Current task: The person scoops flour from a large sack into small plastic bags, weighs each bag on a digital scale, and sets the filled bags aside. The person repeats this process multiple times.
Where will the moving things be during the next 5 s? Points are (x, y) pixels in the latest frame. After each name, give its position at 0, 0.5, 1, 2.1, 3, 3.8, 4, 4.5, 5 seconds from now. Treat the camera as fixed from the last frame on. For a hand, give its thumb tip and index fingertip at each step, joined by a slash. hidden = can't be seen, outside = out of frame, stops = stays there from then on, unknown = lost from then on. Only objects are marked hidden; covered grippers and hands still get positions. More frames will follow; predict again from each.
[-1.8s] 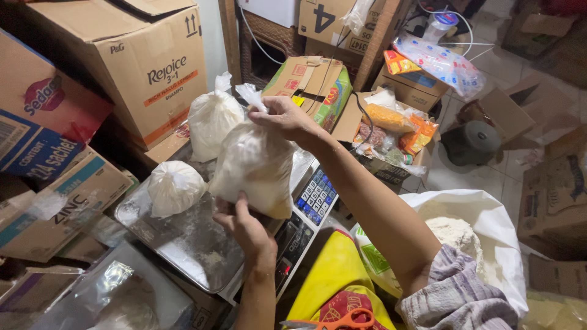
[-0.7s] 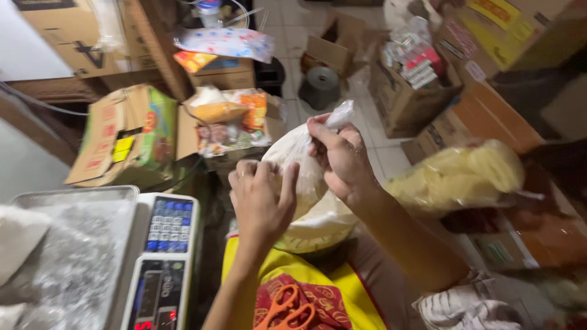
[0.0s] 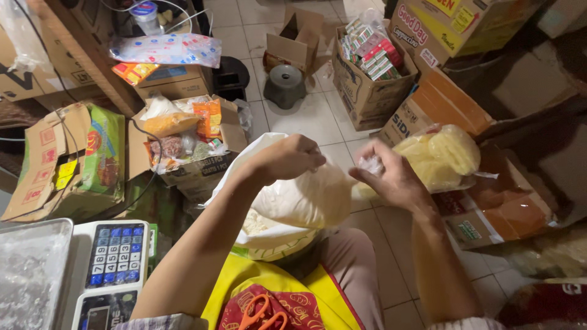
clear plastic flour bag: (307, 192) (317, 195) (284, 186) (264, 186) (267, 161) (219, 159) (217, 153) (241, 156) (260, 162)
left hand: (323, 161)/(318, 165) (311, 163)/(301, 172) (277, 136)/(264, 163) (255, 100)/(255, 132) (255, 159)/(238, 157) (186, 180)/(211, 154) (195, 183)/(217, 152) (223, 175)/(213, 147) (253, 146)/(239, 145)
right hand: (351, 173)/(362, 161) (305, 183)/(322, 155) (297, 195)/(315, 182) (263, 173)/(273, 170) (263, 143)/(272, 144) (212, 103)/(221, 121) (224, 99)/(231, 116) (271, 128)/(267, 139) (283, 151)/(278, 164)

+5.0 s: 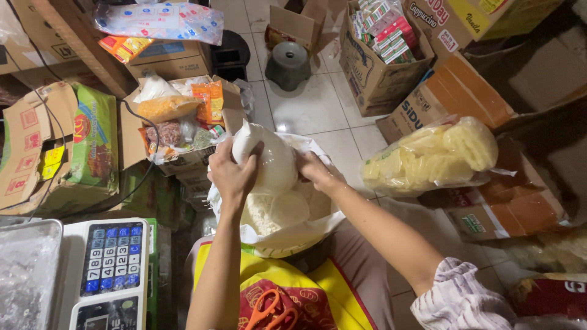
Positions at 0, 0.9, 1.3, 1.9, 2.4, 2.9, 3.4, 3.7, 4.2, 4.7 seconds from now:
clear plastic flour bag: (266, 160) (260, 159) (261, 173) (277, 157) (278, 155) (278, 158) (275, 164) (280, 160) (281, 157) (278, 153)
left hand: (260, 146)/(243, 143) (255, 143)/(238, 142) (257, 157)/(242, 158) (273, 143)/(256, 139) (275, 140)/(262, 144) (278, 142)/(261, 143) (260, 144)/(247, 146) (269, 147)/(259, 142) (274, 149)/(265, 141) (269, 146)/(260, 140)
right hand: (291, 148)/(284, 161) (279, 214)/(290, 192) (323, 221)/(302, 189) (281, 209)/(297, 129) (275, 192)/(286, 137) (277, 181)/(279, 146) (288, 204)/(285, 139) (283, 198)/(288, 129) (274, 187)/(274, 144) (272, 179)/(272, 142)

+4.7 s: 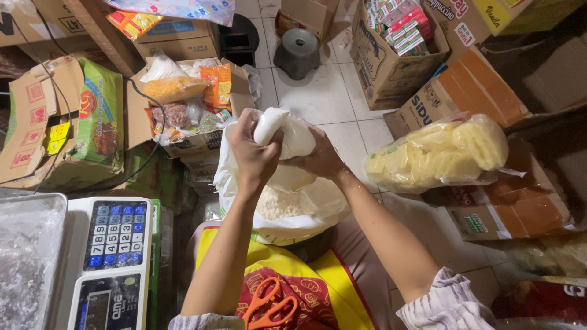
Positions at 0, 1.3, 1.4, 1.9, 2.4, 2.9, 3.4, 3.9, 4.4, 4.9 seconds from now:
clear plastic flour bag: (288, 138) (269, 133) (266, 133) (277, 132) (278, 127) (288, 143) (285, 142) (256, 165) (263, 167) (254, 156)
left hand: (279, 130)/(271, 122) (245, 107)/(241, 107) (250, 106)/(248, 105) (283, 110)/(272, 121) (286, 110)/(276, 113) (234, 180)/(200, 171) (221, 214)/(203, 195) (246, 148)/(237, 142) (216, 152)/(221, 146) (224, 152)/(229, 146)
right hand: (280, 163)/(282, 126) (290, 171)/(291, 114) (281, 175)/(285, 109) (268, 163)/(280, 120) (269, 146)/(273, 121) (280, 155)/(283, 139) (285, 161)/(278, 140) (258, 191)/(255, 133) (303, 188)/(298, 149) (284, 165)/(282, 151)

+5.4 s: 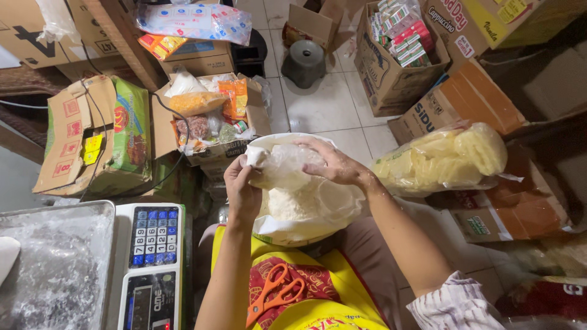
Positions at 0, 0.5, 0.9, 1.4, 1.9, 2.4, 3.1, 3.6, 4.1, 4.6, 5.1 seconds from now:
clear plastic flour bag: (284, 166) (285, 172) (289, 167) (286, 156) (287, 157) (287, 185) (274, 200) (299, 175) (308, 159) (303, 161) (317, 156)
left hand: (252, 164)/(251, 169) (257, 170)/(252, 162) (260, 159)/(260, 151) (251, 153)/(238, 131) (264, 134)/(263, 127) (291, 141)/(292, 141) (223, 165)/(225, 152) (275, 164)/(273, 156) (292, 152)/(285, 150) (287, 157)/(285, 147) (307, 171)/(309, 156)
right hand: (302, 169)/(296, 145) (305, 160)/(307, 155) (303, 149)/(305, 146) (312, 137)/(312, 135) (305, 143)/(309, 127) (287, 173)/(288, 153) (246, 177)/(249, 173) (302, 165)/(302, 131) (312, 180)/(315, 147) (310, 185)/(310, 139) (303, 169)/(301, 150)

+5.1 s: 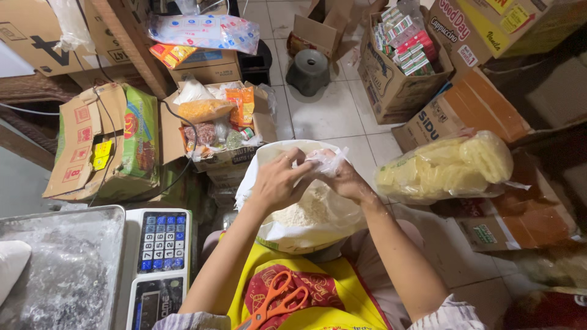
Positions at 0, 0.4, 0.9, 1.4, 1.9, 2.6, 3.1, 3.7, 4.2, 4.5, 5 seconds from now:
clear plastic flour bag: (323, 163) (316, 165) (310, 172) (303, 167) (308, 154) (309, 164) (308, 166) (302, 159) (295, 152) (300, 163) (292, 158)
left hand: (314, 178)/(315, 164) (282, 180)/(279, 166) (268, 163)/(273, 155) (258, 157)/(259, 151) (268, 168)/(254, 157) (256, 174)/(253, 169) (270, 166)/(267, 152) (260, 151)/(260, 149) (267, 154)/(257, 136) (250, 167)/(251, 152) (268, 168)/(256, 154)
right hand: (309, 176)/(307, 158) (330, 165)/(336, 157) (325, 190)/(329, 159) (321, 197)/(323, 158) (342, 167)/(339, 159) (351, 170)/(345, 161) (338, 182)/(341, 159) (340, 178)/(339, 167) (337, 171)/(339, 158) (338, 183)/(334, 152) (341, 182)/(332, 151)

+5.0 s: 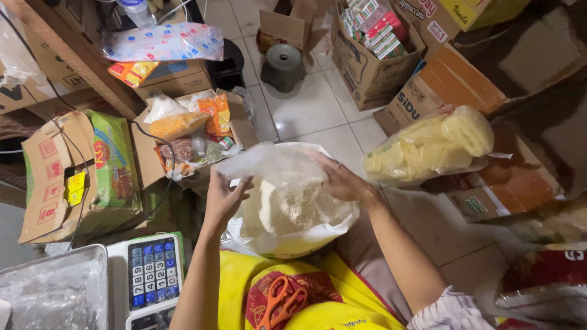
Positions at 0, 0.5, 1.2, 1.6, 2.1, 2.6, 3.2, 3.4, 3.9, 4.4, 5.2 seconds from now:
clear plastic flour bag: (271, 165) (267, 160) (277, 161) (289, 162) (296, 153) (291, 149) (277, 168) (269, 179) (256, 156) (202, 133) hidden
left hand: (247, 179)/(233, 166) (237, 193)/(231, 170) (230, 180)/(221, 177) (242, 177)/(242, 159) (247, 157)/(240, 146) (252, 162)/(225, 134) (236, 181)/(237, 174) (234, 187)/(226, 179) (237, 182)/(196, 166) (183, 233)/(144, 224) outside
right hand: (325, 182)/(311, 152) (317, 173)/(315, 154) (315, 178)/(319, 160) (315, 177)/(327, 148) (329, 162)/(327, 152) (332, 164)/(321, 155) (324, 167)/(330, 145) (330, 161)/(325, 151) (320, 149)/(313, 141) (272, 140)/(273, 130) outside

